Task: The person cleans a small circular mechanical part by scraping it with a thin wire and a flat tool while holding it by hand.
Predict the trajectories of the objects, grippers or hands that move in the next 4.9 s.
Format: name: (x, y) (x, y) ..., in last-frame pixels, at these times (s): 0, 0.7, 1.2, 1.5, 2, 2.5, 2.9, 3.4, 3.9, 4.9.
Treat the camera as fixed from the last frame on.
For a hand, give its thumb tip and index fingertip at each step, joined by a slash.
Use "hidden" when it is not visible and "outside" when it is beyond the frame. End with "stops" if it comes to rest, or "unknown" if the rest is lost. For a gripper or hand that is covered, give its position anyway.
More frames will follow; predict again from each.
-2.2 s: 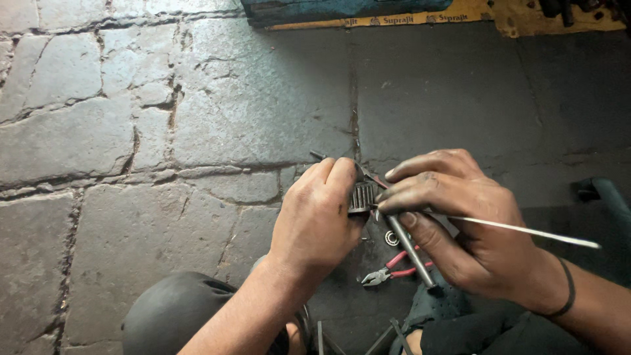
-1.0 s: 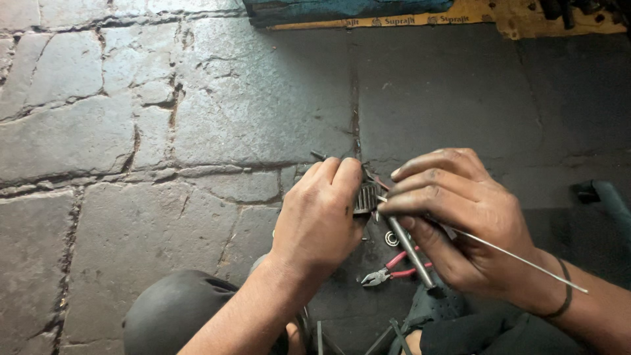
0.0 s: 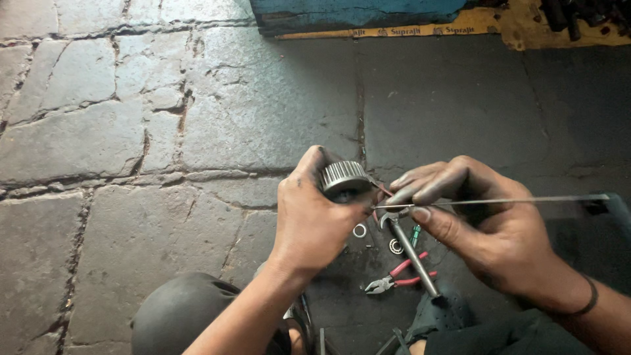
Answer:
small toothed metal gear: (346, 179) (348, 178) (350, 179) (348, 177) (352, 183) (343, 176) (327, 163) (327, 163) (332, 169) (339, 172)
long thin flat metal wire: (488, 201) (448, 184) (450, 183) (483, 169) (484, 224) (477, 194) (468, 153) (458, 156) (484, 177) (466, 180)
left hand: (379, 189)/(350, 176) (386, 195)/(354, 175) (385, 193)/(359, 172) (386, 191)/(354, 172) (368, 190)/(348, 172) (369, 181)/(342, 167) (366, 166)/(332, 155) (366, 170)/(334, 162) (371, 181)/(340, 168) (377, 181)/(343, 167)
right hand: (421, 218)/(420, 207) (413, 200)/(409, 201) (419, 186)/(414, 195) (449, 176)/(448, 198) (416, 264)/(427, 261) (458, 219)/(475, 232) (441, 166)/(428, 179) (445, 156)/(447, 170) (443, 210)/(463, 225) (419, 203)/(429, 201)

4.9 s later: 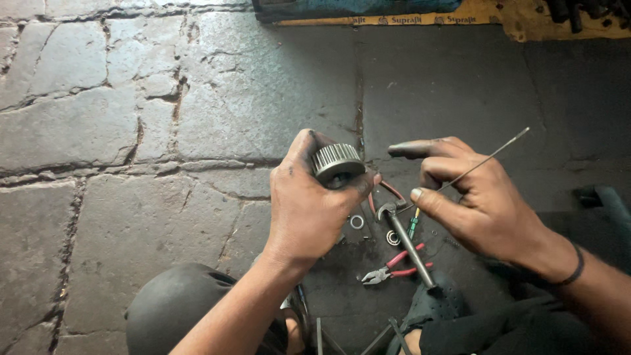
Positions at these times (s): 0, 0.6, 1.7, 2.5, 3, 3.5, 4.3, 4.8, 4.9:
small toothed metal gear: (337, 165) (335, 161) (347, 145) (338, 208) (363, 205) (361, 210) (364, 214) stops
long thin flat metal wire: (464, 174) hidden hidden (431, 195) (514, 255) (491, 255) (488, 257) (487, 254) (492, 257)
left hand: (375, 174)/(342, 159) (372, 172)/(341, 153) (397, 151)/(357, 140) (373, 216)/(344, 194) (379, 217)/(368, 181) (381, 221)/(367, 192) (383, 222)/(374, 198) stops
right hand: (417, 196)/(426, 195) (401, 204)/(398, 205) (387, 222)/(387, 215) (392, 201)/(393, 193) (431, 245)/(424, 213) (416, 240)/(412, 213) (416, 233)/(411, 217) (415, 231)/(417, 220) (416, 235)/(418, 227)

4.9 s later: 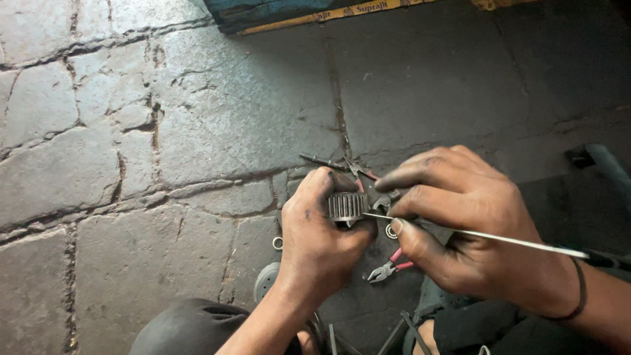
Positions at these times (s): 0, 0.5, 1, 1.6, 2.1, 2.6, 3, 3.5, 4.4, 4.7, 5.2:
long thin flat metal wire: (473, 234) (470, 231) (473, 229) (466, 234) (477, 242) (459, 242) (477, 248) (457, 248) (458, 248) (471, 247) (470, 245)
right hand: (398, 222)/(399, 214) (395, 224)/(395, 211) (394, 224)/(393, 211) (392, 223)/(393, 209) (394, 233)/(395, 219) (389, 225)/(394, 216) (398, 224)/(400, 215) (384, 225)/(384, 214) (386, 220)/(391, 214) (391, 235)/(398, 227) (388, 232)/(394, 228)

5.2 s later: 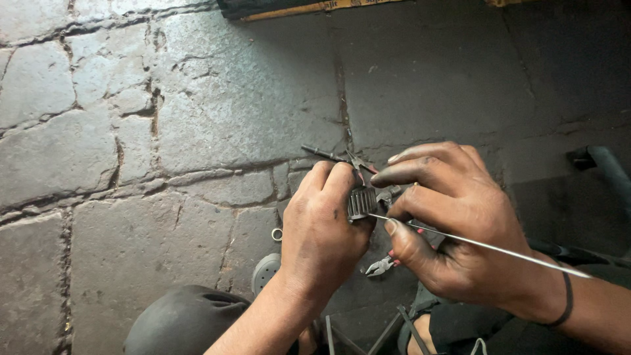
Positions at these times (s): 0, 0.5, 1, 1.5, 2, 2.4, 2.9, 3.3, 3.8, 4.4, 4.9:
long thin flat metal wire: (478, 244) (478, 241) (480, 240) (475, 245) (473, 238) (482, 215) (485, 199) (475, 238) (479, 245) (467, 245) (468, 241)
left hand: (366, 203)/(358, 180) (364, 206)/(356, 181) (365, 208)/(356, 180) (365, 205)/(353, 181) (366, 205)/(350, 182) (363, 201)/(351, 181) (353, 203)/(345, 180) stops
right hand: (393, 229)/(399, 224) (391, 226)/(400, 222) (391, 226)/(398, 219) (390, 230)/(400, 223) (391, 221)/(398, 217) (399, 220)/(403, 212) (401, 213)/(405, 215) (391, 224)/(399, 219) (393, 229)/(399, 222) (392, 223)/(398, 218) (392, 222)/(395, 215)

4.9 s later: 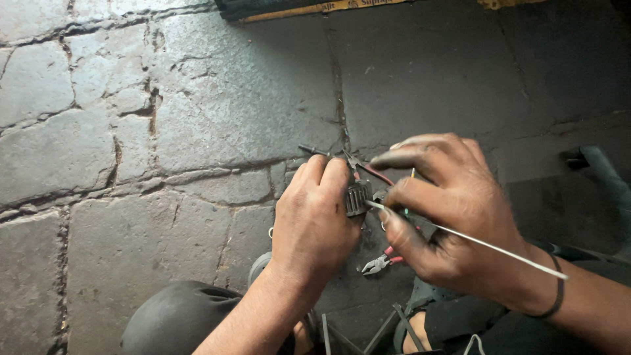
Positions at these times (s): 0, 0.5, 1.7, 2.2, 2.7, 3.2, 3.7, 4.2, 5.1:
small toothed metal gear: (357, 199) (356, 200) (359, 197) (358, 197) (358, 198) (358, 201) (365, 211) (378, 216) (369, 212)
long thin flat metal wire: (463, 236) (469, 232) (481, 199) (482, 203) (470, 233) (474, 214) (466, 188) (445, 165) (502, 192)
left hand: (352, 198)/(344, 178) (356, 199)/(342, 182) (357, 198)/(342, 180) (358, 198)/(343, 180) (359, 198)/(343, 181) (355, 202)/(341, 184) (368, 209)/(359, 186) (370, 215)/(367, 194) (354, 203)/(358, 185)
right hand: (389, 218)/(392, 212) (388, 216)/(394, 209) (391, 217)/(396, 209) (391, 217)/(395, 212) (388, 221)/(393, 213) (389, 207)/(391, 195) (395, 198)/(387, 201) (404, 169)/(370, 176) (413, 228)/(418, 247)

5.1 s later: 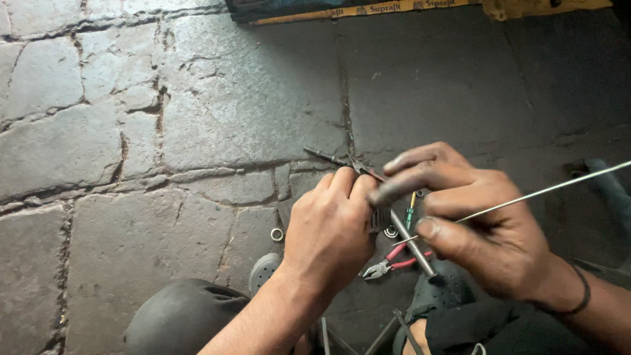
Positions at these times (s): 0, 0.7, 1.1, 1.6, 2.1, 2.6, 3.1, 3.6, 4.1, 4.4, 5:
small toothed metal gear: (377, 217) (359, 197) (351, 189) (351, 190) (361, 199) stops
long thin flat metal wire: (513, 201) (518, 210) (476, 218) (490, 156) (504, 217) (497, 229) (493, 214) (497, 227) (489, 239) (494, 230) (486, 204)
left hand: (362, 208)/(367, 190) (367, 201)/(347, 183) (369, 191)/(342, 180) (371, 190)/(346, 178) (361, 192)/(344, 180) (359, 197)/(346, 181) stops
right hand: (425, 233)/(427, 252) (440, 237)/(451, 257) (413, 213)/(426, 226) (427, 191)/(400, 194) (410, 205)/(404, 218) (401, 220)/(405, 224) (405, 211)/(406, 231) (404, 221)/(407, 232) (391, 225)/(403, 226) (399, 224)/(403, 232) (404, 217)/(405, 241)

